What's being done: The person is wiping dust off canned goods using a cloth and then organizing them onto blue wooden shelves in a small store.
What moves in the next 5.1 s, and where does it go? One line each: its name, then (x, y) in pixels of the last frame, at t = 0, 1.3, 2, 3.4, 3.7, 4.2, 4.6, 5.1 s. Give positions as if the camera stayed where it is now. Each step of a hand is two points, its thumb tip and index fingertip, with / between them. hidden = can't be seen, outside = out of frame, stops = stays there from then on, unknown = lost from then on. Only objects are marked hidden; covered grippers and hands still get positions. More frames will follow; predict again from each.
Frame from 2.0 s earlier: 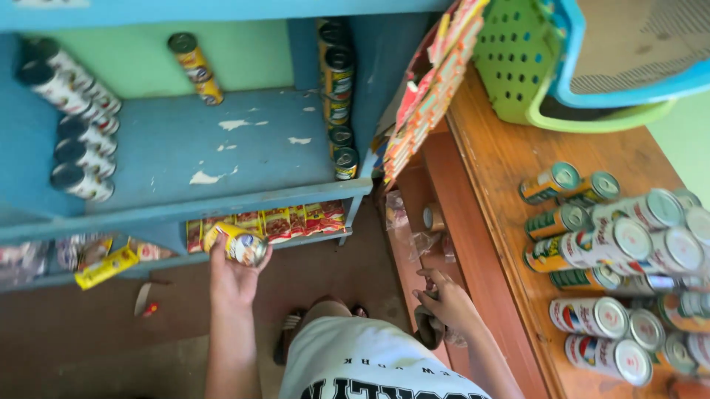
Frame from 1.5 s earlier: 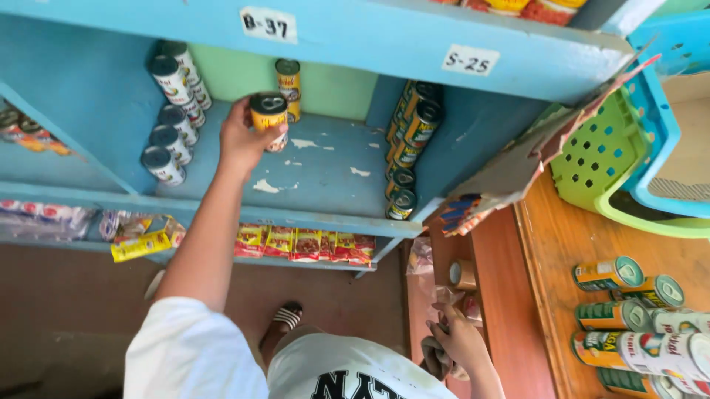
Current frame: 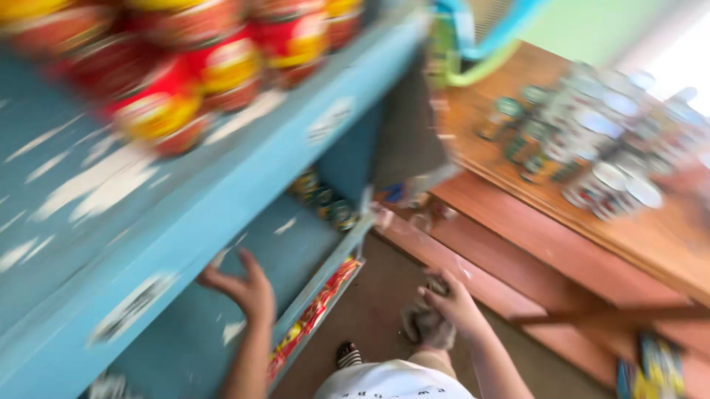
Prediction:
grey-brown cloth: (428, 321) outside outside outside outside outside outside outside
left hand: (278, 273)/(254, 266) outside outside outside outside outside outside outside
right hand: (424, 295)/(427, 274) outside outside outside outside outside outside outside

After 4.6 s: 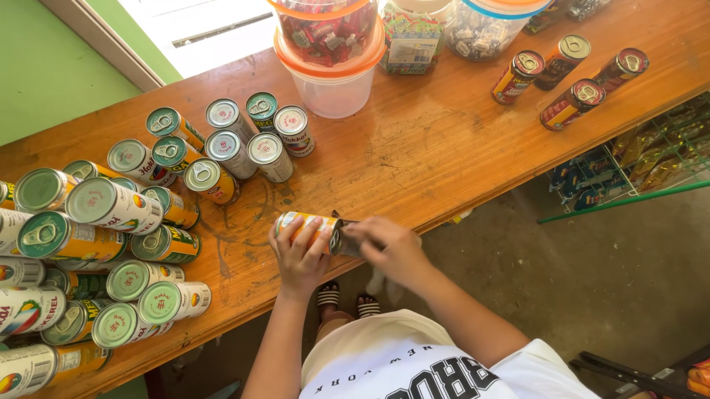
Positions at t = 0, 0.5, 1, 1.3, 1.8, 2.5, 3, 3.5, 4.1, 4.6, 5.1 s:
grey-brown cloth: (364, 253) (365, 250) (376, 222) (360, 228) (366, 210) (356, 234) (352, 251) (354, 245) (380, 225) (386, 235) (373, 239)
yellow-orange can with gold pull-tab lid: (309, 232) (313, 232) (308, 233) (309, 230) (309, 229) (313, 228) (314, 225) (314, 225) (315, 227) (326, 225) (329, 236)
left hand: (329, 237)/(333, 226) (335, 239)/(330, 228) (336, 240)/(316, 229) (337, 242)/(316, 231) (334, 234)/(314, 226) (342, 238)/(320, 225) (338, 233)/(325, 217) (341, 236)/(327, 221) (340, 234)/(327, 221) (349, 241)/(340, 218) (355, 248)/(331, 232)
right hand: (365, 242)/(352, 231) (363, 247)/(357, 230) (357, 252)/(342, 245) (354, 261)/(336, 254) (369, 229)/(351, 212) (338, 253)/(344, 226) (335, 257)/(329, 245) (333, 251)/(333, 244) (344, 243)/(350, 239) (337, 257)/(339, 249) (354, 254)/(354, 241)

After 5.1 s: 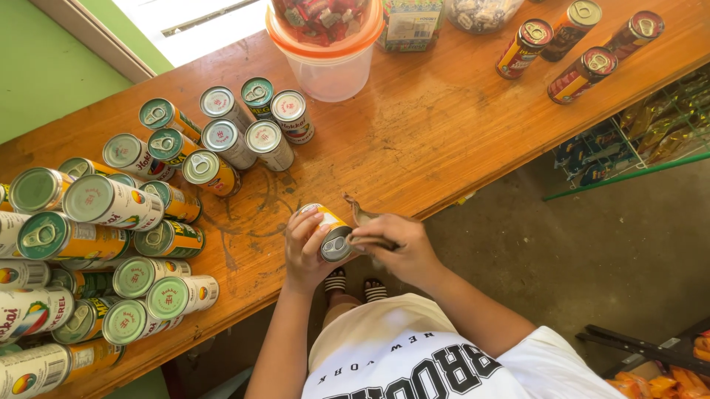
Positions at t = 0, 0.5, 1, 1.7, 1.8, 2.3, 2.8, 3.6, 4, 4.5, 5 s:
grey-brown cloth: (372, 231) (369, 227) (376, 218) (421, 228) (412, 230) (372, 210) (364, 216) (380, 244) (379, 235) (386, 235) (369, 227)
yellow-orange can with gold pull-tab lid: (326, 231) (330, 232) (334, 226) (325, 218) (324, 220) (325, 210) (333, 213) (334, 206) (330, 207) (330, 210) (335, 208)
left hand: (354, 240)/(329, 226) (357, 242)/(344, 219) (362, 239)/(341, 212) (346, 230)/(310, 200) (343, 228)/(312, 203) (324, 233)/(334, 192) (339, 232)/(339, 193) (343, 225)/(339, 189) (341, 219)/(334, 186) (347, 221)/(337, 187) (349, 218)/(340, 188)
right hand: (353, 247)/(352, 234) (350, 260)/(348, 255) (353, 251)/(351, 247) (362, 199)/(357, 197) (351, 202)/(344, 200) (363, 199)/(359, 189) (349, 207)/(350, 202) (368, 226)/(372, 216) (352, 194)/(354, 185) (340, 195)/(344, 191) (355, 219)/(366, 222)

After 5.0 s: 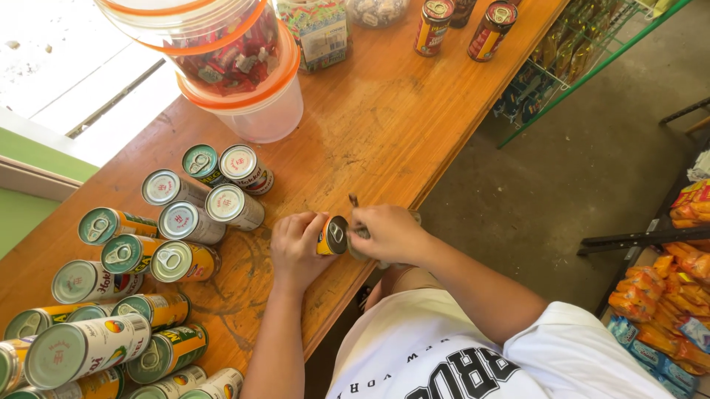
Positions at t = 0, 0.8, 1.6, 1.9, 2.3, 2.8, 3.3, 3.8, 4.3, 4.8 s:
grey-brown cloth: (368, 242) (382, 222) (376, 249) (364, 298) (358, 302) (359, 311) (377, 246) (365, 287) (378, 285) (376, 274)
yellow-orange can with gold pull-tab lid: (327, 236) (327, 240) (320, 244) (305, 250) (302, 262) (308, 266) (308, 250) (307, 247) (331, 250) (322, 249)
left hand: (344, 240)/(325, 215) (344, 242)/(327, 217) (331, 236)/(325, 225) (321, 243)/(320, 241) (319, 258)/(323, 260) (328, 262)/(330, 268) (321, 238)/(310, 233) (325, 238)/(315, 234) (344, 240)/(337, 225) (344, 246)/(320, 224)
right hand: (352, 239)/(363, 237) (355, 242)/(355, 244) (364, 249)/(363, 253) (350, 268)/(346, 271) (337, 280)/(353, 264) (339, 279)/(358, 270) (361, 230)/(373, 226) (343, 256)/(347, 247) (344, 240)/(350, 246) (376, 201)/(367, 203)

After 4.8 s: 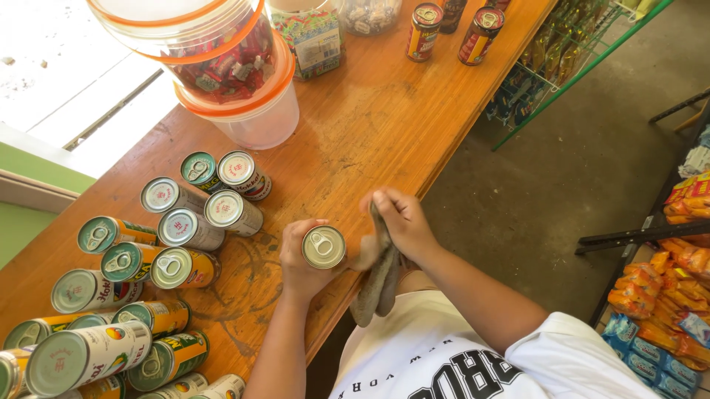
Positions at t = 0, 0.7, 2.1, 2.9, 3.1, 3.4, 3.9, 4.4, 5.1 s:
grey-brown cloth: (377, 269) (369, 252) (379, 238) (369, 266) (377, 265) (400, 245) (364, 291) (348, 260) (363, 292)
yellow-orange can with gold pull-tab lid: (323, 247) (325, 247) (329, 271) (330, 249) (337, 259) (325, 261) (324, 259) (329, 259) (338, 262)
left hand: (345, 243)/(320, 223) (352, 246)/(321, 222) (357, 290)/(343, 257) (347, 262)/(324, 224) (348, 268)/(337, 234) (346, 277)/(330, 235) (345, 274)/(326, 236) (350, 272)/(334, 239) (350, 268)/(337, 240)
right hand: (374, 197)/(366, 200) (353, 246)/(348, 226) (326, 295)/(325, 299) (350, 248)/(350, 229) (349, 247)/(356, 238) (322, 265)/(326, 252) (332, 261)/(329, 246) (347, 292)/(329, 279) (351, 279)/(341, 268)

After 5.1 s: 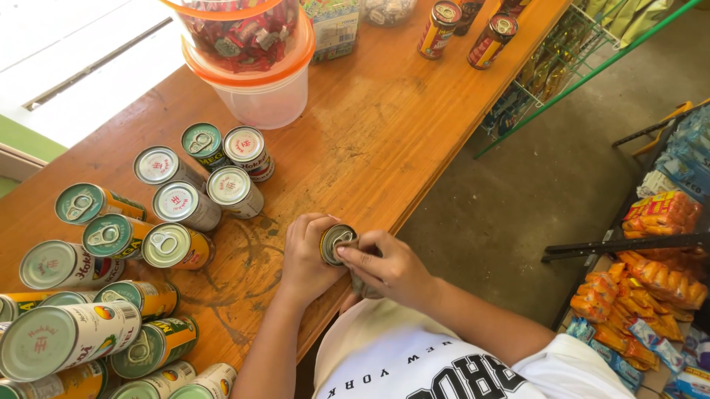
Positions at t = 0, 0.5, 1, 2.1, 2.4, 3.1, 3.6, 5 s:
grey-brown cloth: (363, 275) (369, 266) (373, 279) (384, 219) (346, 227) (333, 238) (354, 256) (360, 274)
left hand: (347, 252)/(338, 222) (345, 251)/(335, 220) (348, 247)/(332, 222) (345, 259)/(331, 223) (356, 260)/(334, 228) (353, 274)/(335, 232) (349, 277)/(332, 234) (366, 264)/(343, 218)
right hand: (351, 262)/(342, 250) (351, 241)/(345, 228) (353, 251)/(348, 241) (380, 222)/(375, 214) (333, 274)/(320, 251) (326, 280)/(317, 265) (326, 267)/(321, 236) (356, 269)/(346, 257)

